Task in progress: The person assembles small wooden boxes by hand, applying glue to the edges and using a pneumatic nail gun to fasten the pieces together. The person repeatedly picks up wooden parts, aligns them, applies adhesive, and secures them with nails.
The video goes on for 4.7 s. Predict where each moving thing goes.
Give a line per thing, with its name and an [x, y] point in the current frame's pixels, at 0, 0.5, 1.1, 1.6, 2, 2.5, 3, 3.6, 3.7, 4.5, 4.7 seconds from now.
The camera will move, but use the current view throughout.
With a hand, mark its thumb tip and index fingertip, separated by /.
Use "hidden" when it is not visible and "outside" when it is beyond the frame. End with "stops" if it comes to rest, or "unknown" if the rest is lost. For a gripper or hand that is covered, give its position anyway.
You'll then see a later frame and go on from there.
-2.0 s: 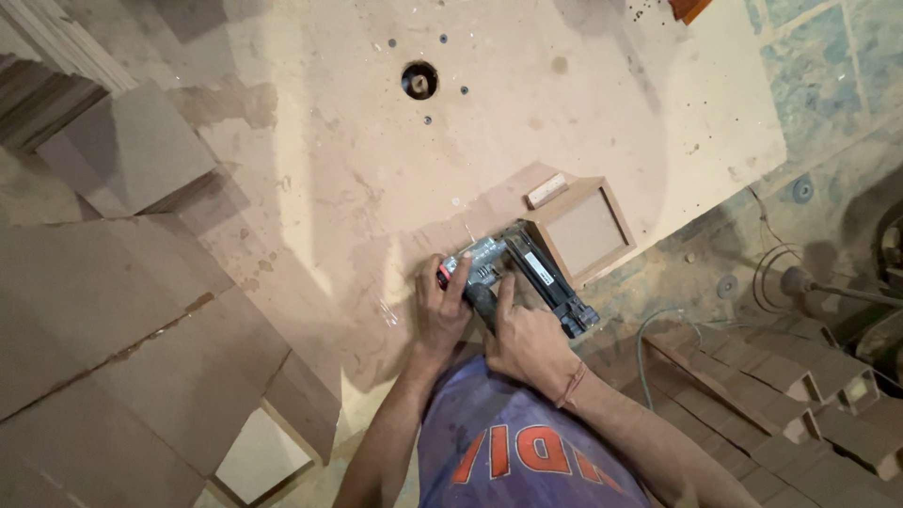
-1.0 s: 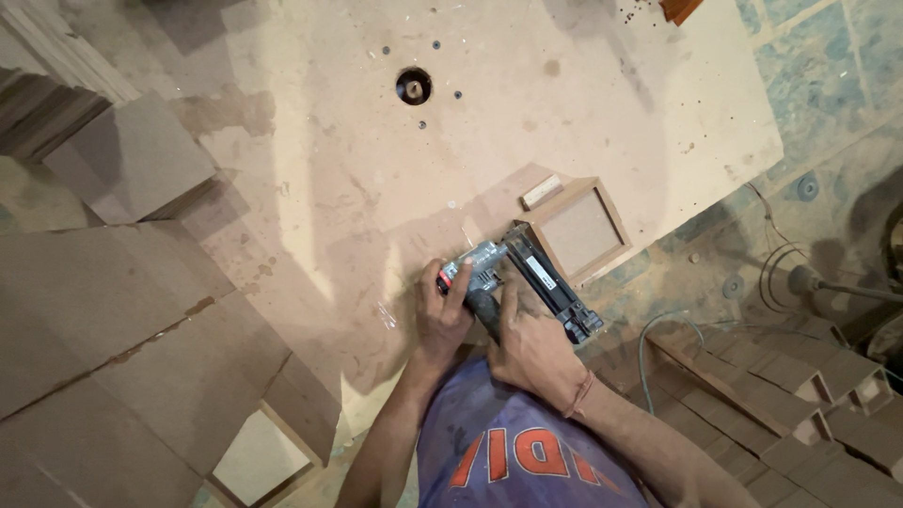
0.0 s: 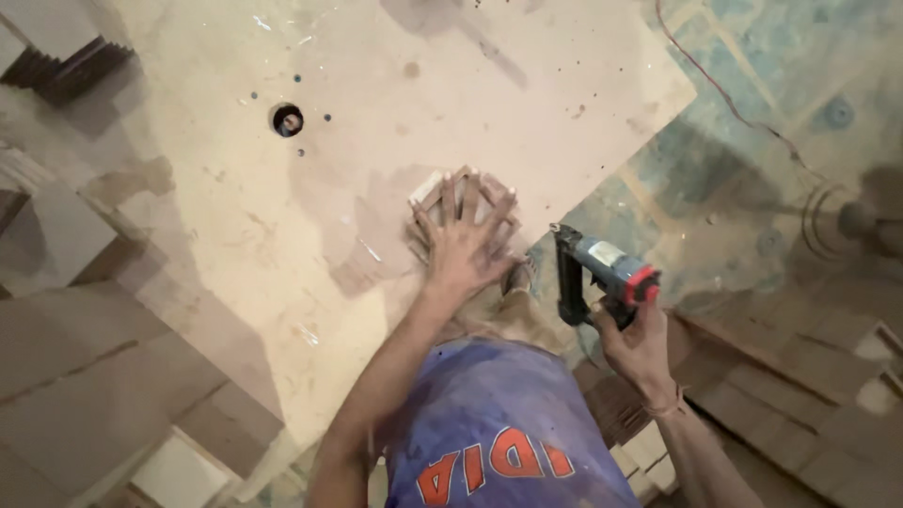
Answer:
grey and red pneumatic nail gun: [598, 277] [586, 242] [571, 234] [562, 213] [556, 214] [556, 228] [562, 206] [555, 216] [555, 216] [564, 216] [563, 217]
left hand: [513, 260]/[509, 196] [490, 252]/[489, 200] [485, 255]/[482, 211] stops
right hand: [595, 309]/[608, 291] [594, 253]/[594, 249] [582, 240]/[582, 240] [574, 220]/[569, 218] [569, 221]/[563, 217] [569, 234]/[564, 232] [577, 213]/[570, 211] [568, 221]/[563, 218] [569, 221]/[563, 218] [584, 223]/[574, 221] [581, 225]/[573, 222]

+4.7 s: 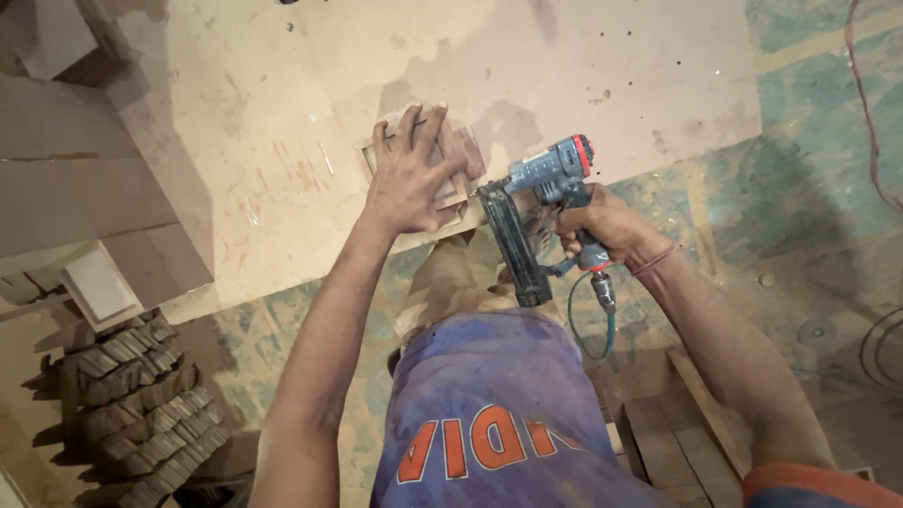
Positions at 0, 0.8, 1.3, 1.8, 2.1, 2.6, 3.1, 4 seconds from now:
grey and red pneumatic nail gun: [543, 210] [529, 229] [532, 222] [530, 225] [530, 225] [530, 225] [535, 230] [510, 373]
left hand: [450, 215]/[462, 165] [492, 228]/[495, 221] [492, 217]/[491, 216] [488, 230]/[487, 213] [488, 230]/[486, 215] [488, 232]/[485, 215] [497, 236]/[494, 222] [394, 217]/[447, 227]
right hand: [558, 227]/[553, 220] [539, 284]/[530, 223] [540, 265]/[532, 223] [537, 274]/[532, 225] [539, 273]/[535, 228] [542, 273]/[528, 223] [557, 272]/[534, 221] [495, 377]/[527, 377]

